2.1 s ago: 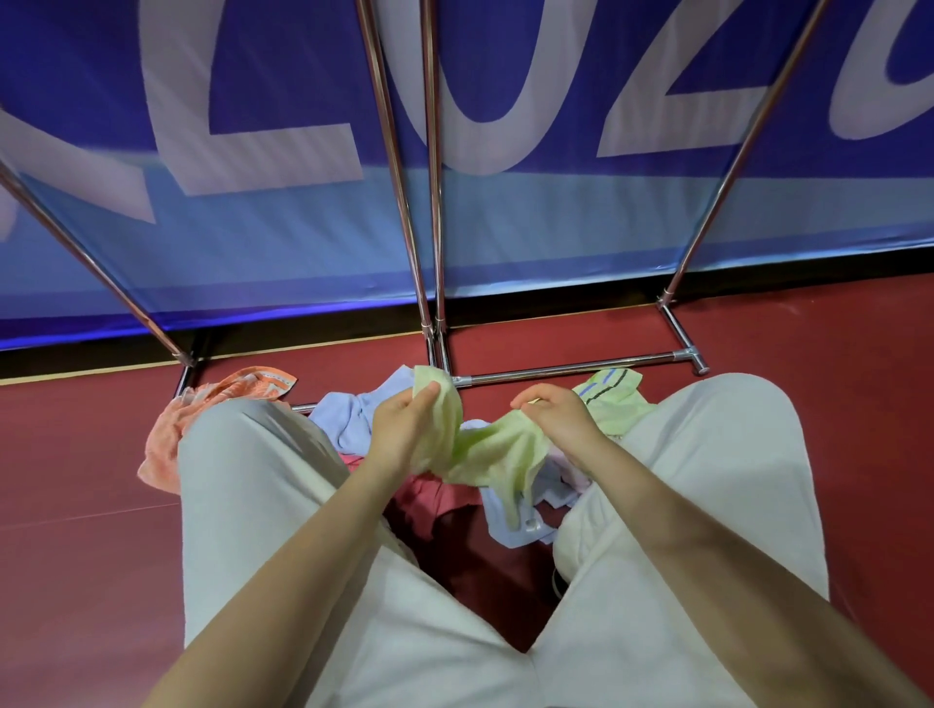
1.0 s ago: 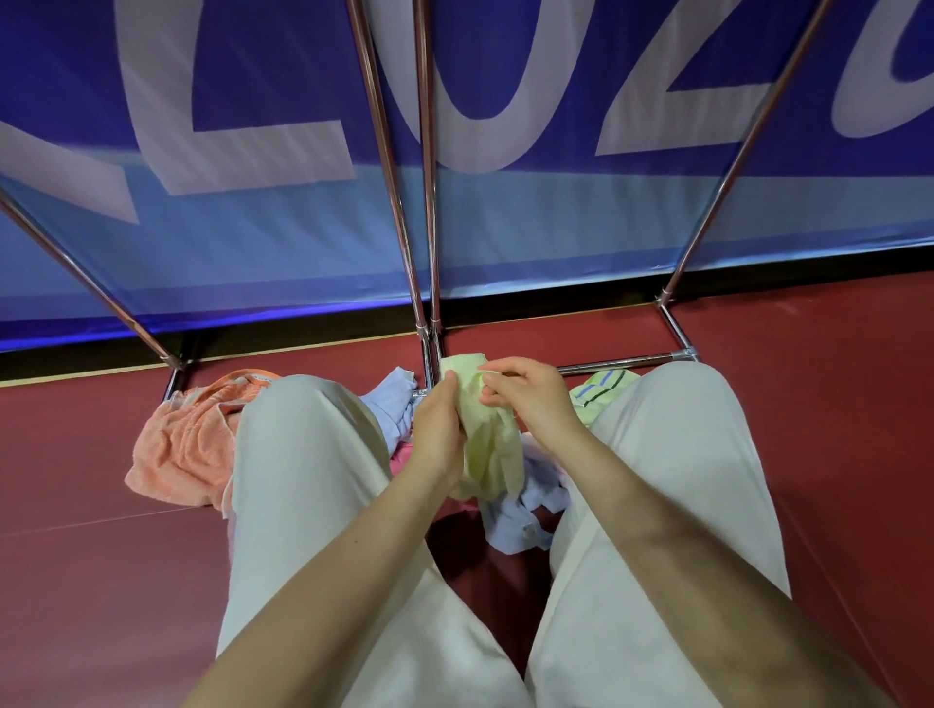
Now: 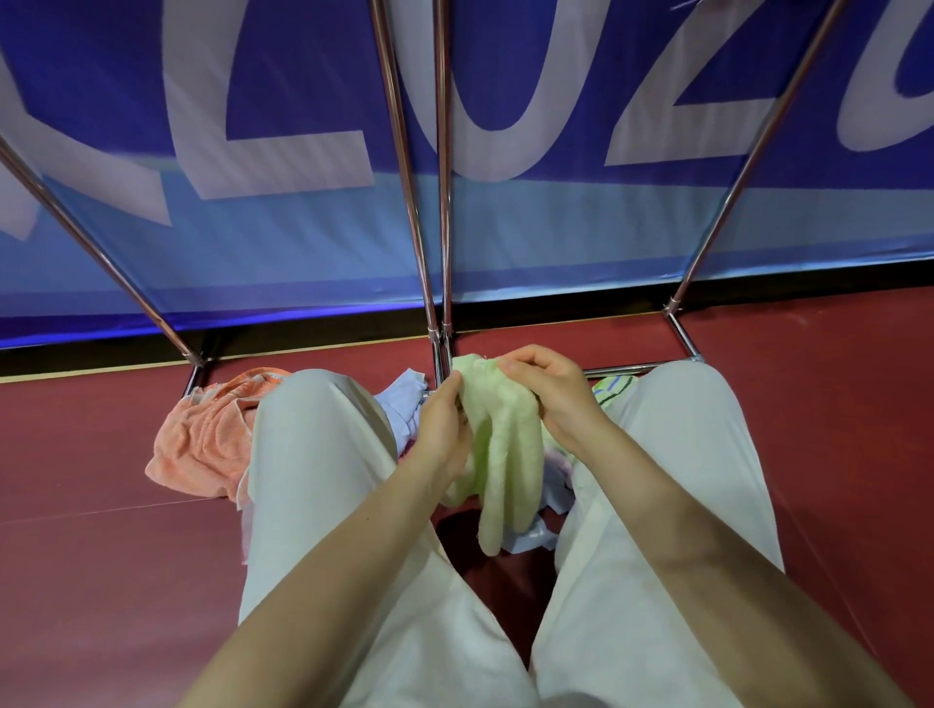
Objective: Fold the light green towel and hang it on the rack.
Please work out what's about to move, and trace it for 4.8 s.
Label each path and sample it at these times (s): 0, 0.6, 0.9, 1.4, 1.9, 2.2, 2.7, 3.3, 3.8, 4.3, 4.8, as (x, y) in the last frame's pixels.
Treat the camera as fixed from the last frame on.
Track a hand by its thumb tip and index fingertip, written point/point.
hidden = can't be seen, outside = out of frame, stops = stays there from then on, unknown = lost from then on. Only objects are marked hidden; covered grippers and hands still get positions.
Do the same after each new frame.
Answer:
plain light green towel: (501, 441) (508, 436) (508, 443) (505, 439) (503, 438) (509, 436) (515, 443) (477, 437) (419, 457) (399, 454) (403, 437)
left hand: (462, 377)/(489, 379) (489, 374)/(510, 379) (490, 379)/(501, 388) (486, 376)/(499, 378) (477, 380)/(500, 379) (488, 374)/(506, 375) (488, 371)/(515, 376) (451, 353)/(459, 370) (348, 356)/(366, 359) (301, 345)/(316, 345) (300, 344)/(316, 347)
right hand: (500, 363)/(498, 366) (513, 351)/(513, 359) (508, 356)/(509, 365) (509, 357)/(510, 367) (482, 368)/(480, 365) (506, 356)/(504, 358) (513, 357)/(512, 364) (482, 395)/(488, 403) (461, 451)/(490, 461) (484, 500)/(521, 503) (522, 444)/(520, 443)

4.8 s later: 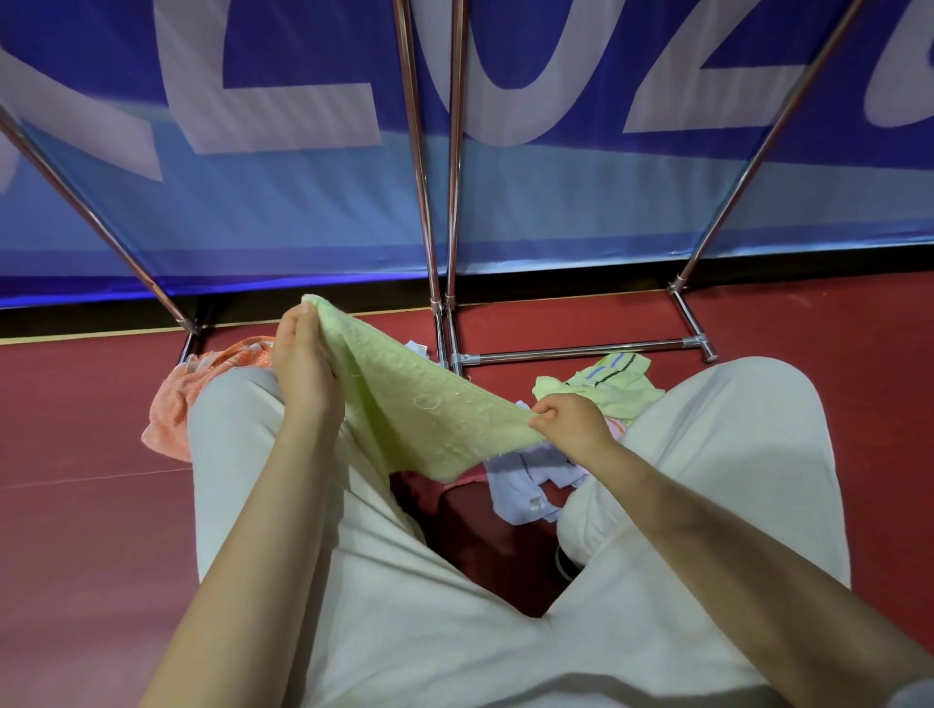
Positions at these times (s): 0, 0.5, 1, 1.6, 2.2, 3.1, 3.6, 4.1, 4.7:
plain light green towel: (416, 409) (439, 410) (486, 376) (494, 393) (491, 393) (505, 398) (506, 407) (496, 420) (507, 413)
left hand: (312, 309)/(329, 313) (315, 317)/(334, 322) (336, 322)/(353, 328) (345, 328)/(360, 333) (359, 326)/(374, 338) (477, 338)/(497, 341) (473, 336)/(486, 342) (472, 342)/(488, 348) (502, 346)/(515, 352)
right hand: (534, 418)/(531, 417) (557, 381)/(558, 380) (617, 314)/(615, 310) (621, 313)/(617, 314) (620, 324)/(620, 329) (528, 335)/(517, 332) (520, 342)/(512, 340) (497, 350)/(485, 348) (519, 330)/(522, 335)

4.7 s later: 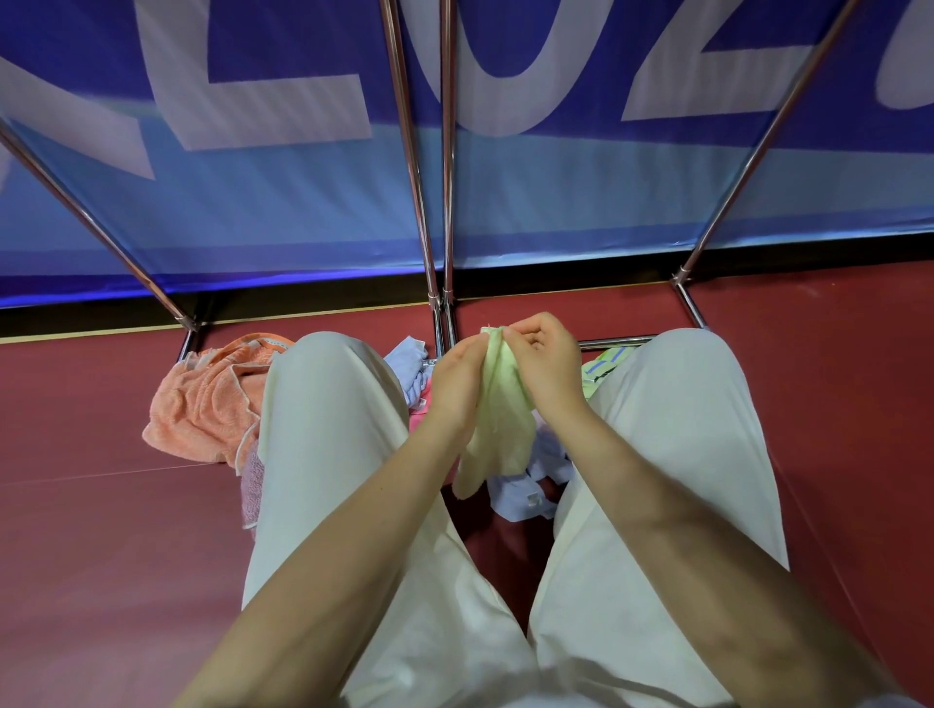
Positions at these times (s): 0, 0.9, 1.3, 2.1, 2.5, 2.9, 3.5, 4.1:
plain light green towel: (496, 413) (454, 395) (452, 416) (469, 395) (471, 401) (486, 398) (488, 398) (491, 391)
left hand: (490, 345)/(504, 351) (425, 328)/(440, 335) (406, 335)/(424, 348) (448, 345)/(460, 358) (420, 338)/(437, 352) (429, 339)/(437, 353) (434, 345)/(439, 357) (448, 337)/(467, 342)
right hand: (508, 329)/(510, 334) (480, 393)/(489, 400) (503, 367)/(504, 372) (522, 374)/(525, 371) (509, 368)/(524, 374) (538, 336)/(537, 337) (539, 336)/(557, 355) (512, 331)/(511, 334)

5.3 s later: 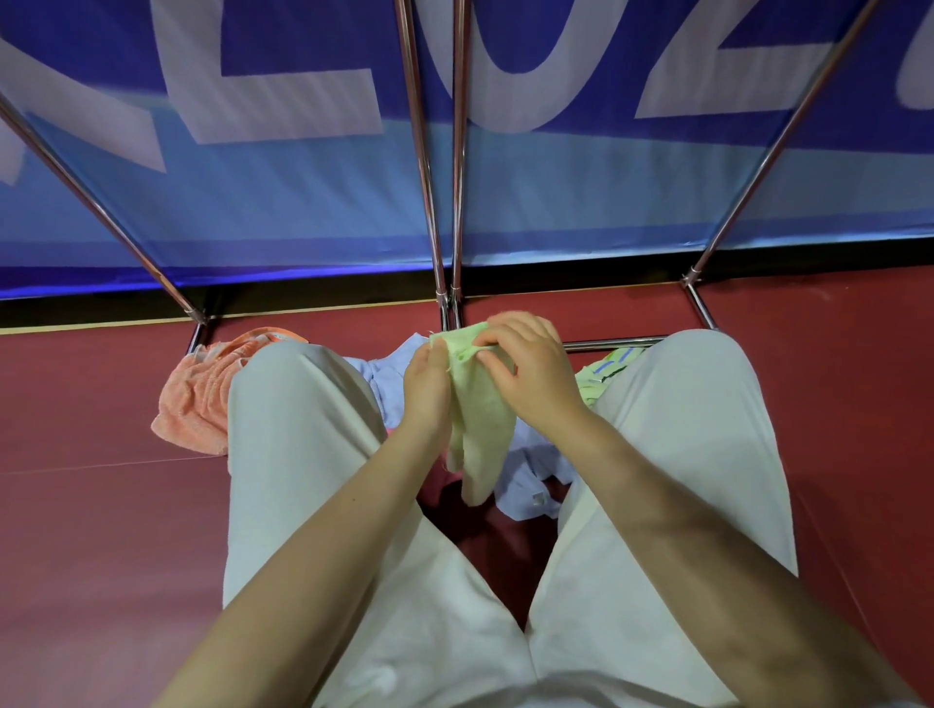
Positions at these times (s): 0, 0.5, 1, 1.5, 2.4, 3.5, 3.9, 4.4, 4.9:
plain light green towel: (479, 413) (484, 406) (490, 414) (479, 389) (452, 345) outside outside outside outside
left hand: (442, 344)/(463, 349) (464, 338)/(490, 349) (491, 335)/(501, 337) (461, 332)/(477, 342) (393, 249)/(417, 255) outside outside outside outside
right hand: (481, 349)/(479, 349) (494, 337)/(491, 338) (503, 330)/(500, 330) (495, 340)/(491, 327) (480, 356)/(479, 362) outside outside outside outside

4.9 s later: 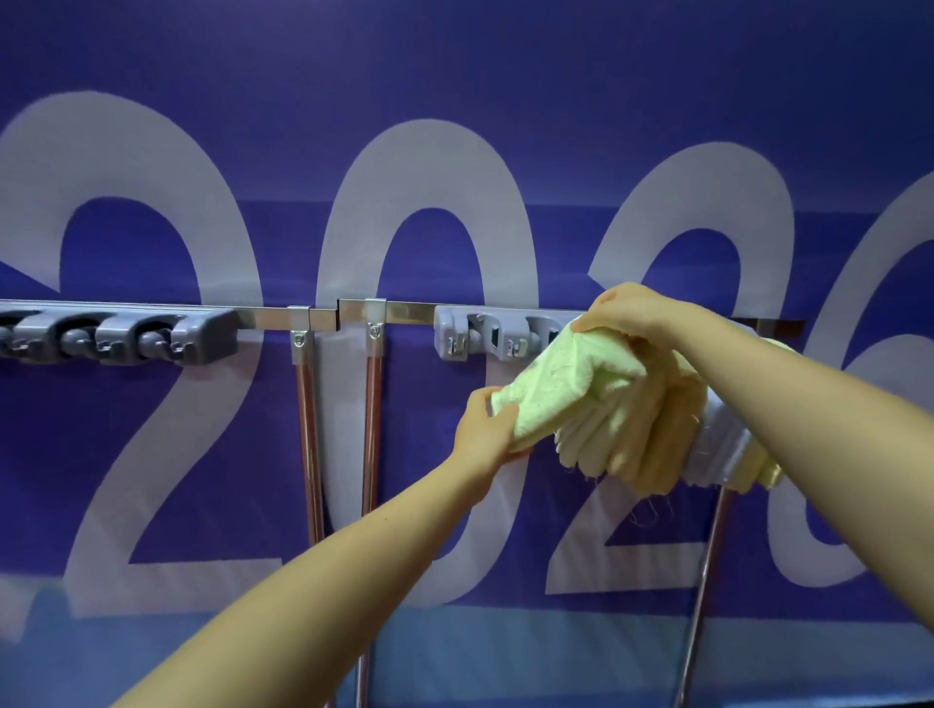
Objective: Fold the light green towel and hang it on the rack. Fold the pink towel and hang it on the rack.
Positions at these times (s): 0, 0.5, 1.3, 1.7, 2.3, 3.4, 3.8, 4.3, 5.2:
plain light green towel: (581, 387) (583, 398) (585, 412) (580, 403) (579, 402) (569, 474) hidden hidden hidden
left hand: (511, 403)/(508, 393) (535, 438)/(534, 433) (562, 387)/(573, 405) (544, 372)/(553, 393) (543, 394)/(562, 410) outside outside outside outside
right hand: (569, 324)/(585, 333) (562, 314)/(576, 321) (575, 333)/(586, 334) (583, 321)/(579, 321) (617, 339)/(606, 351) outside outside outside outside

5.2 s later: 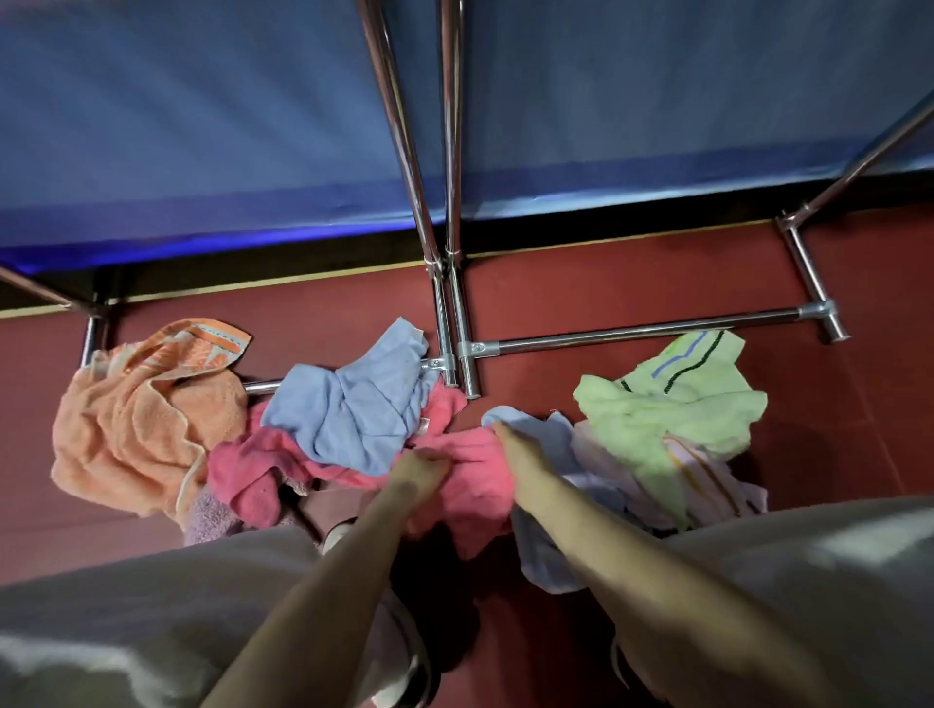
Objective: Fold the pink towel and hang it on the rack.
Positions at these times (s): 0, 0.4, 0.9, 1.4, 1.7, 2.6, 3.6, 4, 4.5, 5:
bright pink towel: (464, 482) (518, 537) outside outside outside outside (481, 703) outside outside outside
left hand: (449, 459)/(448, 463) (456, 418)/(477, 431) (565, 588)/(585, 543) (586, 632)/(601, 700) (559, 634)/(561, 631) (534, 615)/(518, 619) (256, 542)/(274, 532) (483, 577)/(506, 568) (557, 646)/(569, 683) (316, 593)/(336, 619)
right hand: (491, 424)/(485, 432) (526, 467)/(510, 473) outside (680, 684)/(656, 677) (630, 656)/(639, 680) (594, 655)/(585, 661) (613, 610)/(617, 656) (612, 644)/(593, 671) (623, 631)/(610, 655) (613, 624)/outside

